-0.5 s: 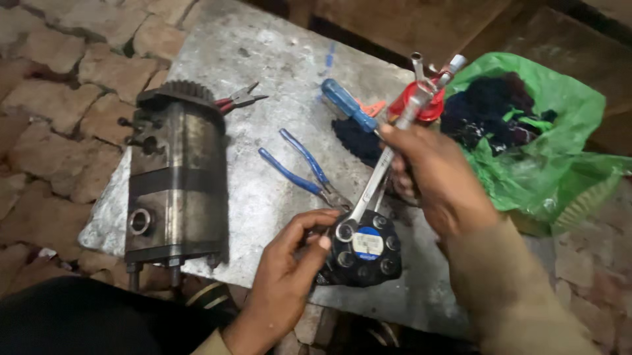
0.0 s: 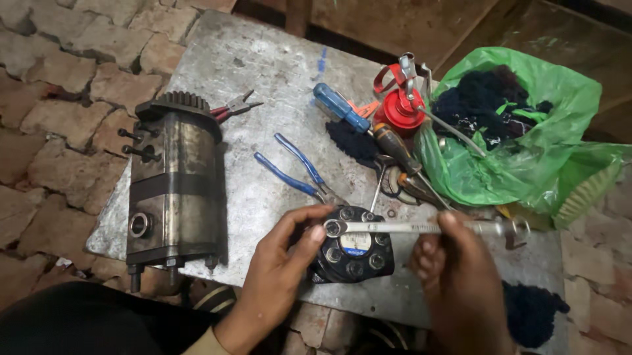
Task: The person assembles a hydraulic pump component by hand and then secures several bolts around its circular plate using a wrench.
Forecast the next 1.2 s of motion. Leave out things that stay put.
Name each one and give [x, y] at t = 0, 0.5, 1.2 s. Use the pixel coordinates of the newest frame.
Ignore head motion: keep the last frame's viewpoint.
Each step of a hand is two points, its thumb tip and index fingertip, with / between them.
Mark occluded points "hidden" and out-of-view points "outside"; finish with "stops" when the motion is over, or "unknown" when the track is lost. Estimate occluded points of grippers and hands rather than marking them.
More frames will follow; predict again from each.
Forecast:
silver ring wrench: [423, 228] [359, 304] [248, 263]
left hand: [322, 233]/[329, 216] [343, 220]/[342, 210] [335, 212]/[350, 211]
right hand: [447, 218]/[439, 227] [389, 324]/[380, 322] [211, 288]/[213, 272]

